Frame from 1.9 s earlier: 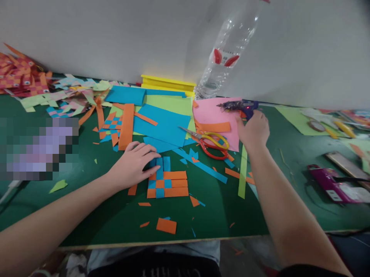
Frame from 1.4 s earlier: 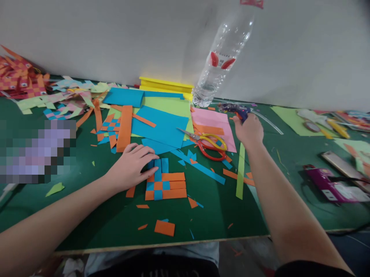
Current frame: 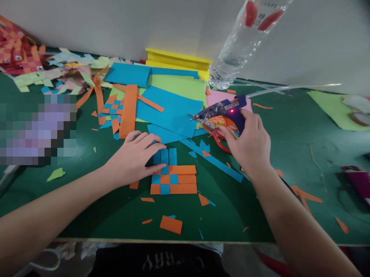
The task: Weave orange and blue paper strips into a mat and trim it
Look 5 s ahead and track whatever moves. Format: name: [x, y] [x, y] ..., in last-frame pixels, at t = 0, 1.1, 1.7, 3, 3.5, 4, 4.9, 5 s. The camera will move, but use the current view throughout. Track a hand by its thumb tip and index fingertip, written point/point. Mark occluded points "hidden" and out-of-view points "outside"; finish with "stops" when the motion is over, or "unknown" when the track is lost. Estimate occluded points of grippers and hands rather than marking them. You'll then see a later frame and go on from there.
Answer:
purple hot glue gun: [228, 109] [220, 113] [218, 114] [201, 125] [193, 133] stops
left hand: [165, 163]/[165, 149] [165, 159]/[163, 157] [166, 168]/[166, 149] [161, 180]/[163, 184] [159, 195]/[161, 194] [154, 195]/[163, 196] [153, 189]/[161, 194] [151, 191]/[160, 192]
right hand: [221, 127]/[236, 111] [215, 131]/[228, 114] [215, 133]/[225, 116] [206, 142]/[212, 122] [204, 147]/[203, 129] [204, 146]/[200, 132] [208, 145]/[203, 131] [208, 145]/[202, 131]

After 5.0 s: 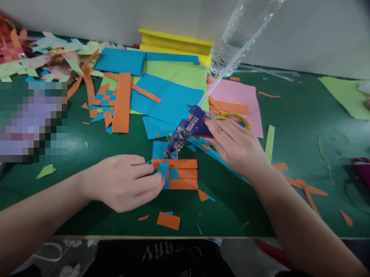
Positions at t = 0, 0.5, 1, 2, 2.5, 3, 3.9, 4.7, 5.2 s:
purple hot glue gun: [191, 126] [191, 125] [194, 122] [210, 108] [221, 102] [238, 95] [245, 92] stops
right hand: [208, 137]/[201, 123] [206, 139]/[202, 122] [204, 139]/[204, 119] [209, 131]/[221, 107] [216, 125]/[230, 102] [228, 117]/[246, 96] [234, 116]/[255, 94] stops

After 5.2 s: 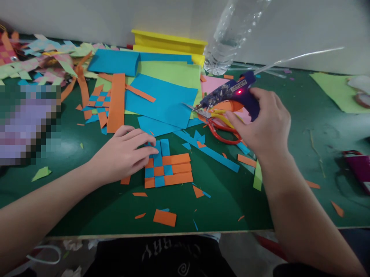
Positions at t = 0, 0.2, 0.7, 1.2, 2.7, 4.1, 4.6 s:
left hand: [149, 151]/[154, 153] [148, 151]/[154, 154] [150, 154]/[156, 156] [150, 153]/[157, 154] [157, 161]/[158, 156] stops

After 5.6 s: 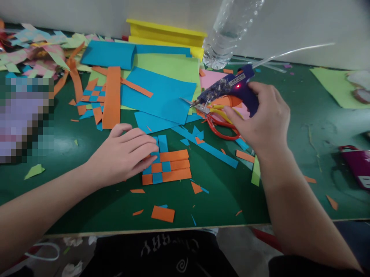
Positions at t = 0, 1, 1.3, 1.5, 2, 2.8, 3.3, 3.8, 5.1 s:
purple hot glue gun: [233, 83] [233, 85] [232, 83] [232, 84] [232, 83] [214, 93] [194, 113] [190, 117] [191, 119]
orange and blue woven paper mat: [164, 163] [166, 170] [166, 170] [165, 169] [166, 169] [165, 165] stops
left hand: [152, 154]/[156, 155] [174, 156]/[193, 156] [171, 151]/[195, 159] [168, 150]/[194, 158] [170, 151]/[193, 158] [143, 153]/[156, 158] [140, 157]/[149, 164] [136, 155]/[147, 164] [137, 156]/[146, 164]
right hand: [224, 111]/[243, 88] [227, 109]/[241, 86] [228, 108]/[242, 85] [227, 108]/[242, 85] [228, 108]/[243, 84] [216, 115]/[226, 92] [204, 130]/[203, 110] [205, 132]/[197, 112] [208, 132]/[197, 114]

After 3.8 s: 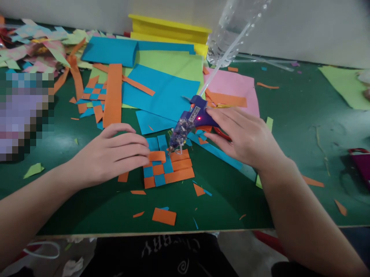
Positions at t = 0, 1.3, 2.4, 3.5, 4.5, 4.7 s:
purple hot glue gun: [193, 116] [196, 119] [213, 112] [229, 95] [232, 82] [233, 83]
left hand: [136, 156]/[148, 164] [137, 157]/[147, 164] [138, 158]/[151, 162] [141, 156]/[157, 157] [145, 160]/[151, 163] [147, 163]/[154, 164]
right hand: [209, 133]/[201, 112] [212, 132]/[201, 114] [222, 124]/[221, 108] [224, 118]/[238, 96] [226, 112]/[242, 87] [228, 111]/[242, 84]

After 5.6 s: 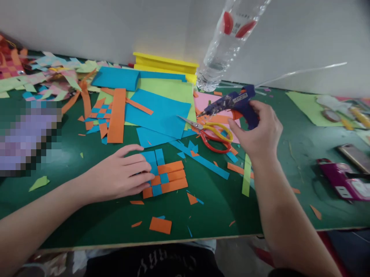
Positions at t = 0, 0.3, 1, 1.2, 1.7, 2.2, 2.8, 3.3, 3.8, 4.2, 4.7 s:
scissors with red and yellow handles: [208, 132] [208, 132] [208, 132] [208, 132] [208, 132] [207, 132] [207, 150] [196, 161] [203, 159] [198, 162] [205, 160]
right hand: [229, 121]/[245, 103] [236, 117]/[249, 105] [238, 106]/[247, 106] [239, 106]/[248, 104] [227, 114]/[231, 109] [210, 137]/[209, 128] [212, 142]/[214, 142] [199, 151]/[205, 154] [206, 149]/[211, 152] [201, 151]/[207, 154] [206, 150]/[211, 152]

